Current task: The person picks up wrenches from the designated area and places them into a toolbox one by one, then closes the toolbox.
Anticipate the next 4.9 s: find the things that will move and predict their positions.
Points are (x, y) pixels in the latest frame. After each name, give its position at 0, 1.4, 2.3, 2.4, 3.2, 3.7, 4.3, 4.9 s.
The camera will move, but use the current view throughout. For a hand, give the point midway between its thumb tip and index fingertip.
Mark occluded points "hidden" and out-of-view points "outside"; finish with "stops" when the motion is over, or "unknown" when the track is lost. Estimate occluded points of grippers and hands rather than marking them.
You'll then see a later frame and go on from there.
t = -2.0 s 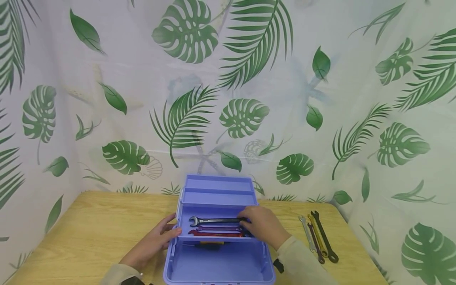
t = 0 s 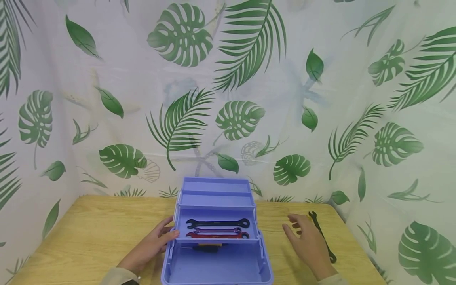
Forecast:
right hand: (287, 213) (299, 220) (312, 240) (312, 240) (310, 238) (312, 234) (309, 234) (312, 227)

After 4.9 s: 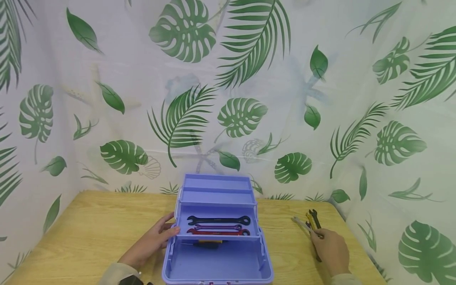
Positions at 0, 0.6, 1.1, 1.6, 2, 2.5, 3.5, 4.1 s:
silver wrench: (306, 229) (302, 226) (290, 219) (287, 209) (280, 209) (276, 210) (254, 221) (230, 225)
right hand: (312, 225) (308, 224) (295, 216) (294, 208) (290, 210) (288, 210) (268, 218) (247, 219)

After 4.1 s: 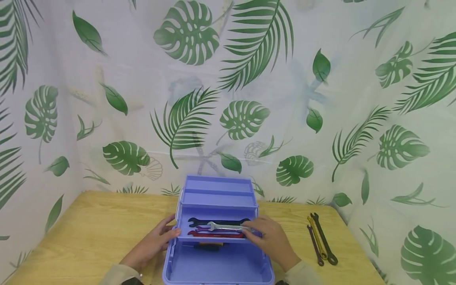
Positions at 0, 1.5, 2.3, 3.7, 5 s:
silver wrench: (231, 227) (222, 228) stops
right hand: (248, 222) (254, 214) (285, 215) (313, 224) unknown

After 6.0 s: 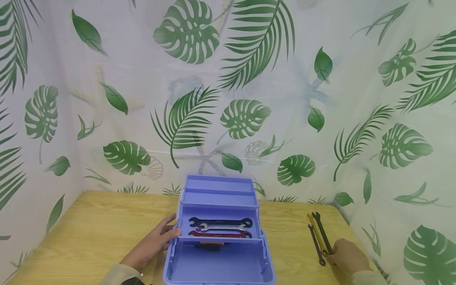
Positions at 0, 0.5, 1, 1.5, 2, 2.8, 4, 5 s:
long black wrench: (324, 236) (330, 232) (332, 226) (314, 213) (300, 209) (295, 206) (276, 216) (236, 230)
right hand: (330, 249) (337, 240) (340, 229) (324, 219) (313, 216) (310, 215) (294, 219) (262, 226)

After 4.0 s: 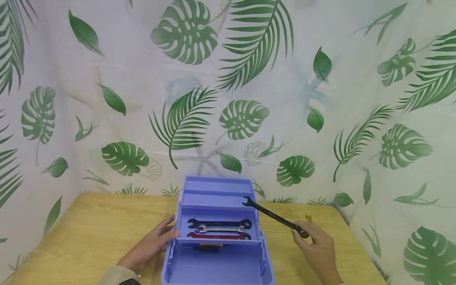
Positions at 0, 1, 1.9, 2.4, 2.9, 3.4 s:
long black wrench: (275, 217) (234, 231) (223, 233) stops
right hand: (293, 220) (261, 227) (249, 225) (251, 221) (274, 219) (275, 221)

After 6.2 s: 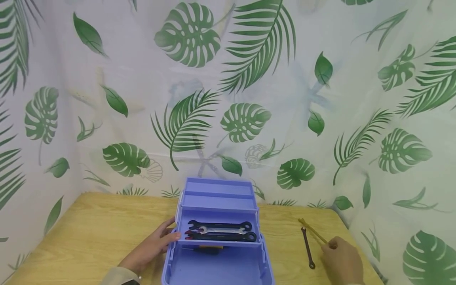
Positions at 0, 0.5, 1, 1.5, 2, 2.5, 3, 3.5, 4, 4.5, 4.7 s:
gold wrench: (316, 234) (318, 234) (313, 227) (297, 212) (271, 220) (252, 232) (237, 233) (224, 230) stops
right hand: (324, 239) (326, 237) (322, 230) (309, 217) (289, 222) (275, 230) (260, 228) (250, 224) (249, 221) (278, 222) (290, 223)

